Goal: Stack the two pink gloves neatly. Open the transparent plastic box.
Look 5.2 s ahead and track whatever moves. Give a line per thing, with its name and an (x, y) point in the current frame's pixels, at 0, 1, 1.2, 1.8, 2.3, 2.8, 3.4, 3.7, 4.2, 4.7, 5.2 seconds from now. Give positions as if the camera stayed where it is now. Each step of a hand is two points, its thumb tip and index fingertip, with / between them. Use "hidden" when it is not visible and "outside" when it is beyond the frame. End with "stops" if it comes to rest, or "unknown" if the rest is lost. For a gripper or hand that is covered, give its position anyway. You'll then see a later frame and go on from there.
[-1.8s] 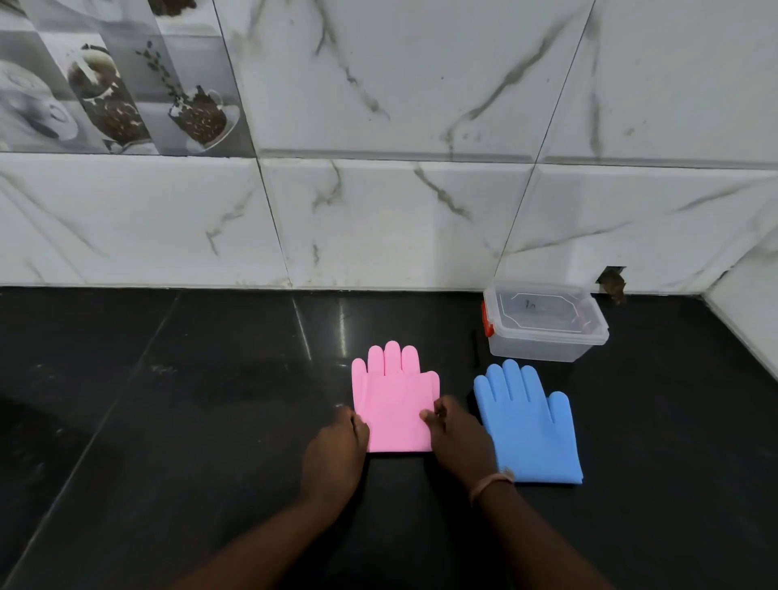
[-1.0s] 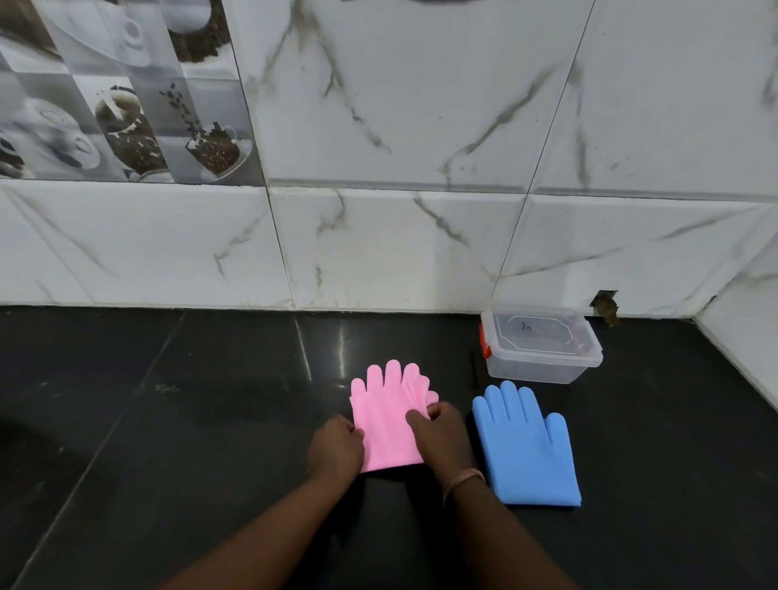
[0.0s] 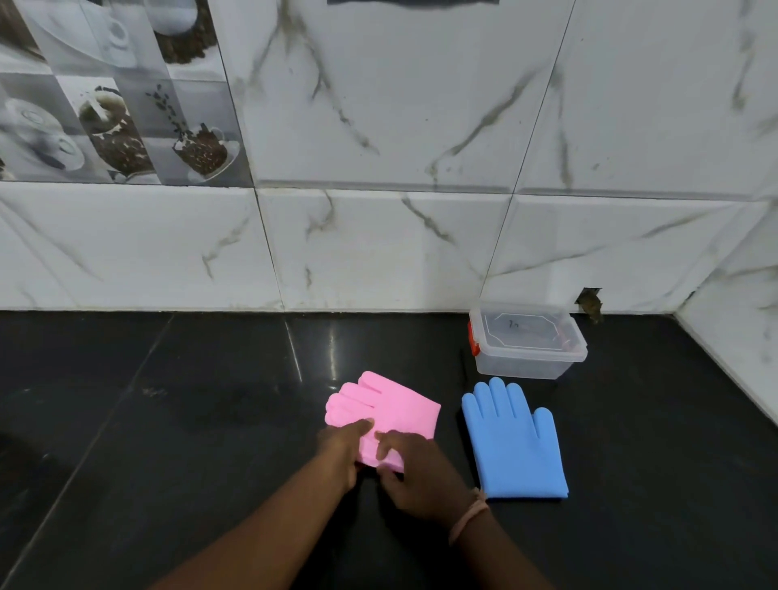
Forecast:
pair of pink rubber gloves: (384, 416) (405, 431) (416, 407) (416, 407) (416, 407) (416, 407) (416, 407) (416, 407) (416, 407) (416, 407) (404, 409)
clear plastic box with red handle: (526, 350) (526, 350) (526, 350) (466, 324) (320, 452) (288, 491) (294, 494) (295, 483) (293, 493) (286, 484) (303, 492)
clear plastic lid: (528, 331) (528, 331) (528, 331) (475, 311) (324, 422) (292, 465) (305, 468) (326, 397) (322, 357) (292, 362) (292, 362)
left hand: (377, 428)/(370, 426) (359, 409)/(345, 397) (376, 441)/(366, 448) (369, 427)/(371, 429) (270, 426)/(296, 433) (254, 513)/(267, 520) (221, 411)/(280, 418) (250, 433)/(263, 440) (250, 463)/(249, 438) (248, 500)/(263, 464) (262, 502)/(272, 469)
right hand: (380, 465)/(376, 449) (431, 390)/(442, 393) (486, 366)/(499, 345) (491, 348)/(488, 332) (369, 485)/(363, 447) (248, 496)/(343, 397) (258, 507)/(328, 414) (315, 407)/(343, 372) (359, 339)/(344, 345) (365, 357)/(370, 367) (411, 399)/(434, 381)

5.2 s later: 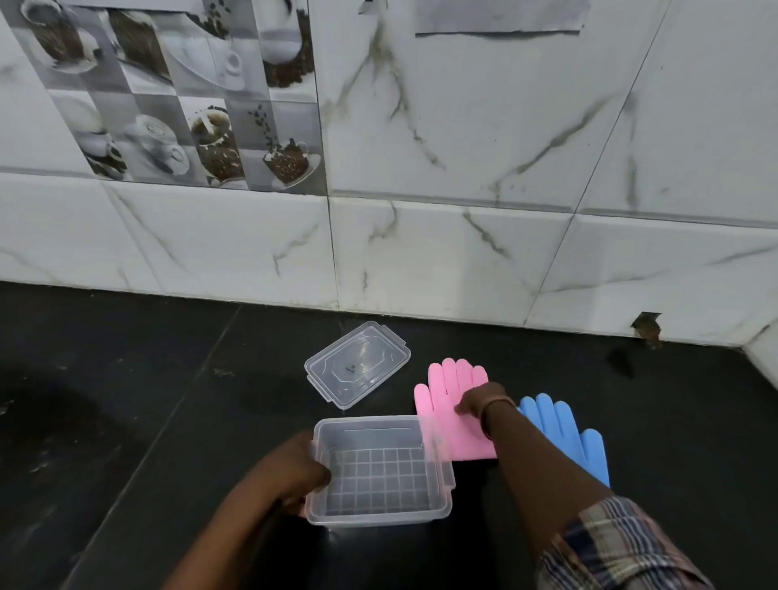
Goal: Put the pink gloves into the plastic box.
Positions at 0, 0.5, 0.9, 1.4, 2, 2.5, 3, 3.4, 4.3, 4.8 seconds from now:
pair of pink rubber gloves: (452, 414) (444, 331) (422, 384) (410, 395) (405, 431) (408, 427) (403, 423) (391, 412) (379, 426) (378, 426)
clear plastic box with red handle: (381, 471) (407, 445) (404, 424) (404, 424) (404, 424) (404, 424) (404, 424) (404, 424) (382, 420) (374, 417)
left hand: (320, 482)/(329, 455) (349, 447)/(348, 426) (388, 377)/(395, 399) (380, 384)/(389, 376) (370, 411)/(373, 404) (369, 402)/(364, 391) (369, 410)/(362, 394) (351, 392)/(350, 376) (348, 397)/(360, 373) (365, 443)/(360, 426)
right hand: (457, 406)/(480, 391) (451, 331)/(470, 320) (417, 393)/(425, 373) (453, 387)/(434, 378) (432, 427)/(447, 408) (428, 420)/(457, 393) (416, 420)/(438, 385) (425, 408)/(435, 382) (401, 399)/(399, 386) (389, 410)/(389, 394)

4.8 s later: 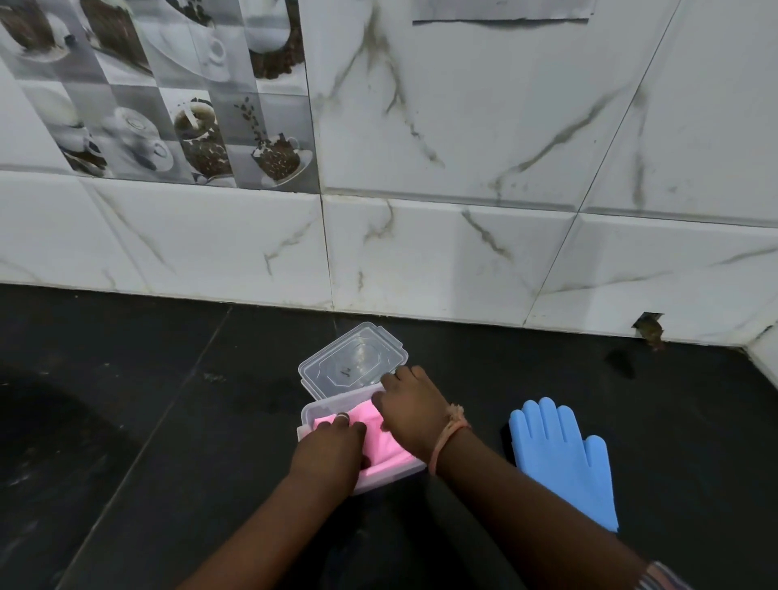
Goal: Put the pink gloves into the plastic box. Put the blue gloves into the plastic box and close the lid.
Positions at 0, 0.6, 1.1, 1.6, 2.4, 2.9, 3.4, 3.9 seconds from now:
pair of pink rubber gloves: (374, 438) (385, 449) (427, 454) (443, 440) (401, 468) stops
pair of blue rubber gloves: (565, 462) (565, 462) (565, 462) (560, 466) (523, 378) (431, 410) (430, 430) (430, 434)
clear plastic box with red handle: (370, 440) (380, 442) (419, 450) (439, 457) stops
left hand: (361, 454)/(355, 436) (375, 455)/(377, 412) (401, 451)/(400, 425) (449, 434)/(441, 427) (455, 368)/(464, 391) (364, 365)/(410, 365) (393, 413)/(389, 397) (380, 423)/(387, 363)
right hand: (385, 420)/(385, 402) (390, 442)/(392, 413) (435, 425)/(425, 413) (561, 463)/(610, 461) (531, 399)/(531, 378) (488, 385)/(501, 385) (464, 411)/(470, 405) (455, 414)/(470, 381)

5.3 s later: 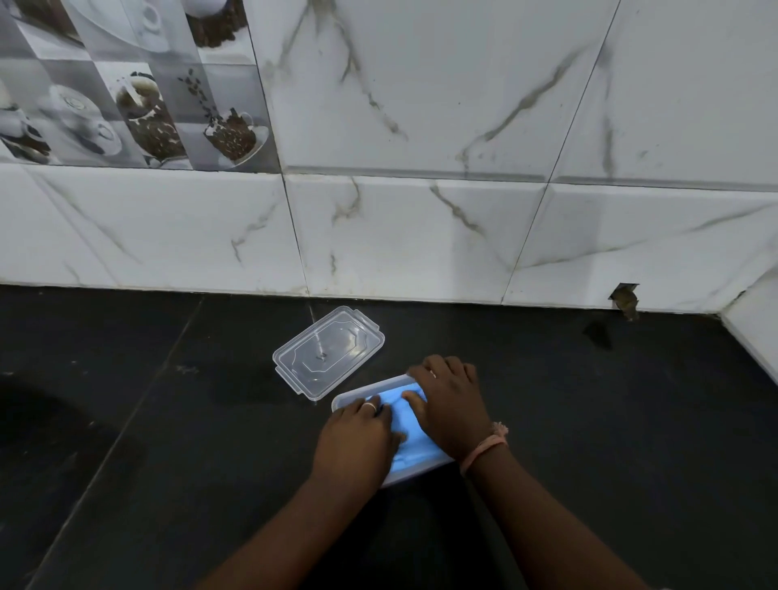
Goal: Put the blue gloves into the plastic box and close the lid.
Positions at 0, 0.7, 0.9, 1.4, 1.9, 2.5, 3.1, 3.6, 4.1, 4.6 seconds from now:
pair of blue rubber gloves: (408, 428) (404, 426) (402, 424) (408, 411) (392, 410) (404, 406) (404, 406) (404, 406) (404, 406) (411, 404)
clear plastic box with red handle: (399, 432) (396, 423) (400, 419) (405, 409) (404, 410) (404, 410) (404, 410) (404, 412) (408, 408) (411, 410)
clear plastic lid: (328, 353) (328, 353) (328, 353) (328, 353) (328, 353) (327, 344) (404, 370) (403, 394) (408, 394) (411, 395)
left hand: (399, 432)/(386, 411) (396, 448)/(381, 390) (397, 444)/(384, 387) (392, 417)/(391, 393) (370, 386)/(388, 375) (306, 388)/(306, 381) (339, 322)/(347, 337) (349, 367)/(352, 357) (349, 363)/(349, 366) (359, 378)/(366, 383)
right hand: (409, 396)/(414, 384) (426, 433)/(400, 398) (421, 426)/(403, 391) (421, 412)/(400, 392) (411, 429)/(402, 394) (428, 358)/(418, 370) (459, 333)/(452, 336) (460, 359)/(462, 368) (461, 361)/(451, 372) (470, 378)/(465, 381)

